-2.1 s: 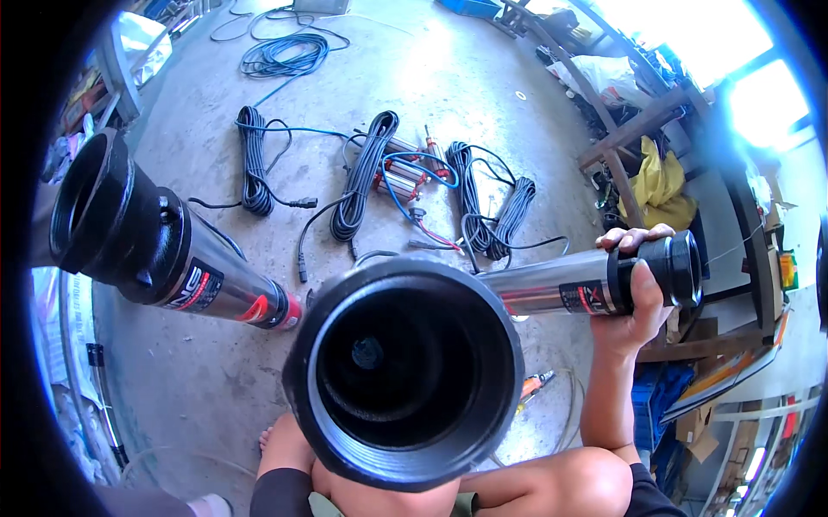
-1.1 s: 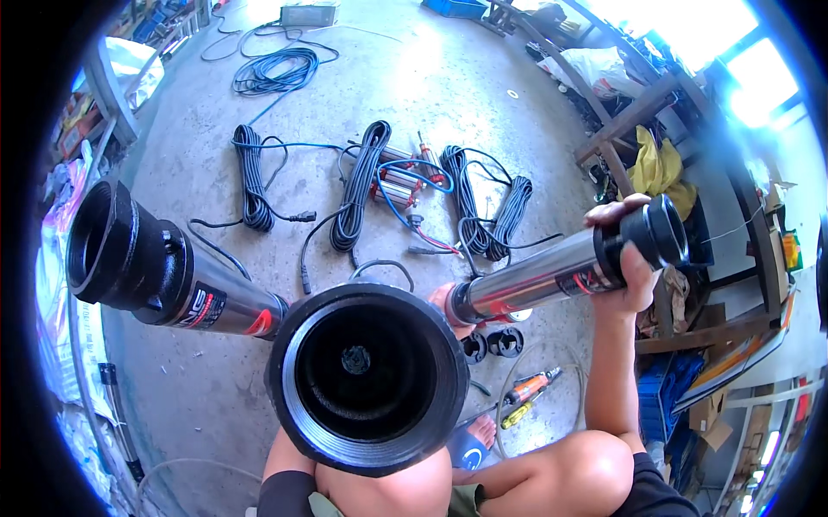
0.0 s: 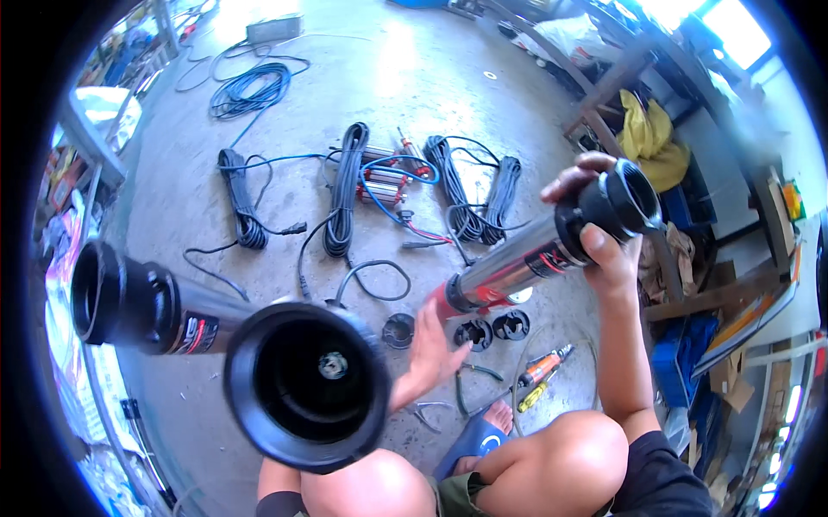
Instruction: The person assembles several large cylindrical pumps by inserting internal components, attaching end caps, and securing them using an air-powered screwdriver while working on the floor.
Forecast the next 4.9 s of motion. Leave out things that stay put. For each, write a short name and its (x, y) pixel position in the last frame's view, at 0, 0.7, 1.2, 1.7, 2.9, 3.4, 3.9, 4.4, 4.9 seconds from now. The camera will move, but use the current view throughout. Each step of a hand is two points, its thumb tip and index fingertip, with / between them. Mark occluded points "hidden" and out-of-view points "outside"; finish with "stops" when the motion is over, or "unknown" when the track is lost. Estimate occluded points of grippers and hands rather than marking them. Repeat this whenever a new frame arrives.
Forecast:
large steel pump with black outlet and red base: (537, 255) (565, 249) stops
small steel screw: hidden hidden (212, 379) hidden hidden hidden hidden (570, 338) (558, 322)
left hand: (468, 344)/(432, 299) (385, 412)/(383, 402) (237, 443)/(229, 446) (241, 429)/(238, 429) (216, 397)/(223, 396) (217, 378)/(214, 378) (277, 426)/(279, 426) (506, 348)/(507, 348) (514, 339)/(515, 337)
right hand: (589, 237)/(587, 159) (525, 440)/(528, 429) (273, 418)/(269, 409) (219, 378)/(213, 369) (223, 390)/(232, 396) (233, 381)/(238, 376) (401, 450)/(401, 443) (545, 343)/(527, 340) (544, 333)/(528, 332)

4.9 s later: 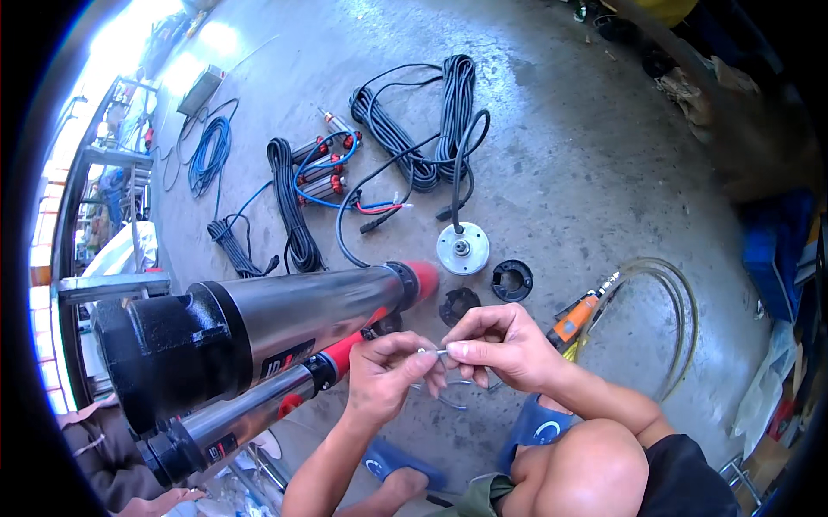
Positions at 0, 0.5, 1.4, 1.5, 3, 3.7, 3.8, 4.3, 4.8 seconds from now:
small steel screw: (440, 352) (400, 310) hidden hidden hidden hidden hidden hidden hidden
left hand: (425, 356)/(433, 349) (391, 336)/(402, 333) (357, 334)/(377, 328) (354, 328)/(371, 323) (376, 274)/(380, 271) (381, 261)/(379, 254) (382, 259)/(380, 252) (392, 270)/(386, 273) (264, 432)/(269, 438)
right hand: (457, 349)/(442, 345) (418, 316)/(419, 308) (405, 296)/(408, 284) (408, 280)/(412, 271) (437, 241)/(431, 227) (459, 234)/(460, 219) (454, 238)/(459, 227) (446, 248)/(445, 238) (507, 347)/(506, 341)

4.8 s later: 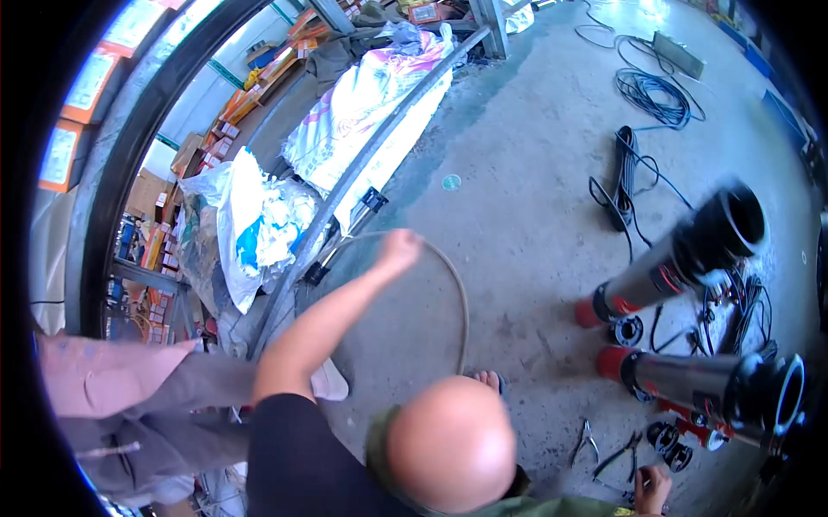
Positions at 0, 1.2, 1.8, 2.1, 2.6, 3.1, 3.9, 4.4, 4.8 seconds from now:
slim steel pump body with black outlet: (345, 237) (381, 220) (505, 242) (591, 461) hidden hidden hidden hidden hidden
left hand: (423, 244)/(413, 251) (375, 247)/(366, 224) (493, 254)/(502, 241) (551, 479)/(561, 465) outside (702, 447)/(713, 412) (705, 442)/(706, 419) (705, 446)/(706, 421) (702, 446)/(709, 411)
right hand: (640, 478)/(644, 475) (620, 483)/(623, 483) (611, 485)/(620, 481) (621, 509)/(658, 456) unknown

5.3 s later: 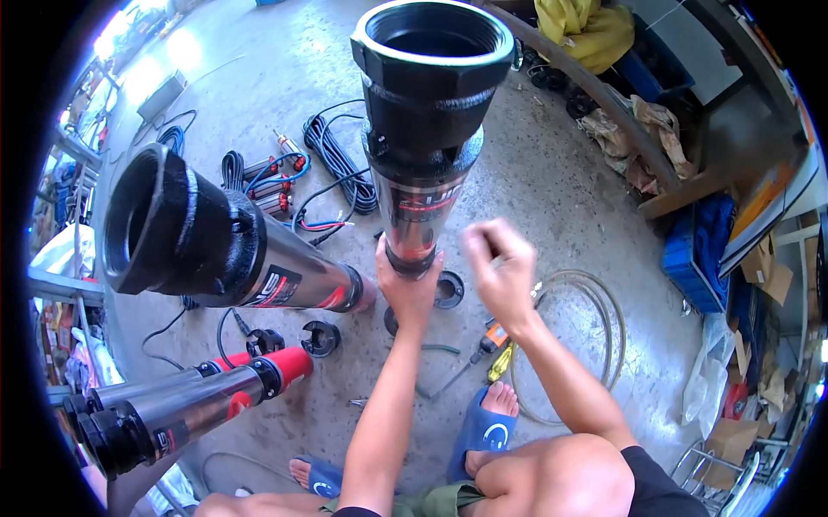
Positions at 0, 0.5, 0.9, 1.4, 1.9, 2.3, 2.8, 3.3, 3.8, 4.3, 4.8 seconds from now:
slim steel pump body with black outlet: (420, 181) (402, 176) (395, 168) (389, 176) (393, 182) (393, 182) (393, 182) (393, 182) (452, 64) (456, 56) (424, 176)
orange air screwdriver with hose: (493, 337) (493, 337) (493, 337) (493, 337) (510, 293) (530, 259) (573, 274) (578, 262) (559, 255) (536, 265) (593, 205)
left hand: (435, 257)/(384, 236) (426, 256)/(387, 237) (448, 317)/(415, 301) (494, 356)/(479, 346) (504, 324)/(481, 317) (523, 295)/(495, 283) (553, 310)/(529, 285) (564, 29)/outside (517, 44)/(455, 7) (541, 29)/(468, 3) (496, 38)/(488, 20)
right hand: (472, 235)/(471, 234) (425, 269)/(431, 265) (418, 270)/(426, 265) (415, 268)/(426, 267) (538, 284)/(538, 303) (599, 266)/(590, 282) (602, 266)/(569, 263) (526, 238)/(529, 199) (504, 239)/(507, 203) (468, 251)/(475, 228) (534, 196)/(531, 165)

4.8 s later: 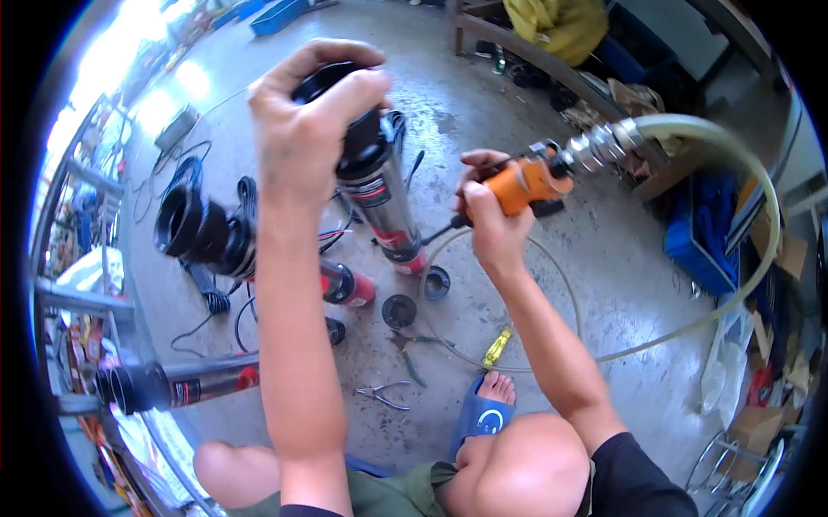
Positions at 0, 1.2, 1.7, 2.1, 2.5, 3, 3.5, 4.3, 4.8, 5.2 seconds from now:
slim steel pump body with black outlet: (373, 181) (371, 174) (404, 139) (423, 158) hidden hidden hidden hidden hidden hidden
red pump motor with silver top: (410, 261) (419, 251) (413, 240) (413, 242) (420, 242) hidden hidden hidden hidden hidden
orange air screwdriver with hose: (520, 184) (467, 147) (521, 195) (500, 188) (486, 160) (479, 167) (475, 159) (458, 181) (451, 200) (449, 207)
left hand: (369, 78)/(371, 63) (333, 83)/(356, 60) (439, 28)/(393, 22) (441, 19)/(383, 15) (426, 16)/(385, 12) (419, 12)/(380, 9) (411, 14)/(371, 10) (379, 27)/(332, 32) (384, 33)/(325, 33) (389, 36)/(331, 37)
right hand: (467, 184)/(465, 159) (432, 166)/(440, 139) (471, 188)/(471, 162) (447, 187)/(443, 163) (435, 169)/(436, 155) (425, 175)/(426, 157) (429, 167)/(428, 154) (405, 194)/(406, 181) (400, 207)/(400, 189) (397, 217)/(395, 197)

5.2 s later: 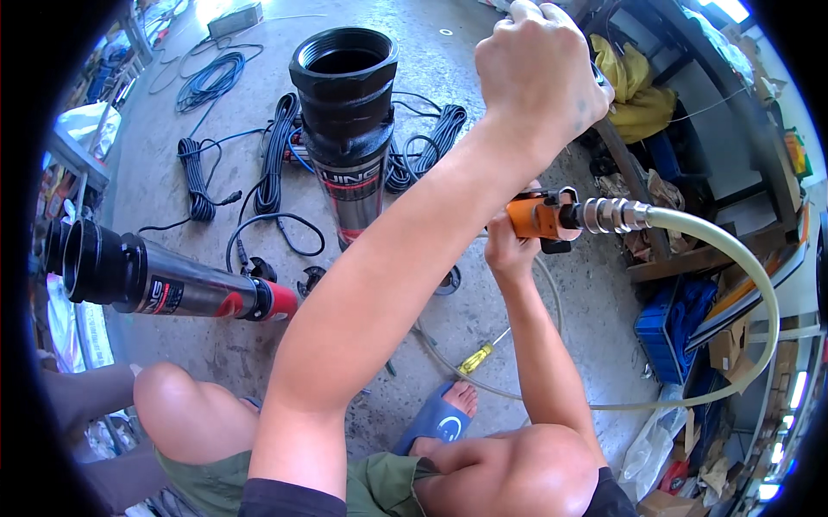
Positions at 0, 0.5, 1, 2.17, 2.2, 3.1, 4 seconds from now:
orange air screwdriver with hose: (538, 217) (541, 213) (582, 249) (458, 277) (458, 279) (439, 276) (486, 207)
left hand: (582, 62)/(539, 26) (593, 68)/(548, 28) (597, 79)/(545, 15) (444, 72)/(428, 54) (444, 72)/(428, 54) (436, 69)/(425, 51) (354, 63)/(385, 48)
right hand: (490, 203)/(497, 185) (492, 200)/(498, 180) (550, 230)/(558, 206) (397, 263)/(412, 230) (394, 265)/(408, 234) (379, 259)/(378, 238) (429, 196)/(437, 164)

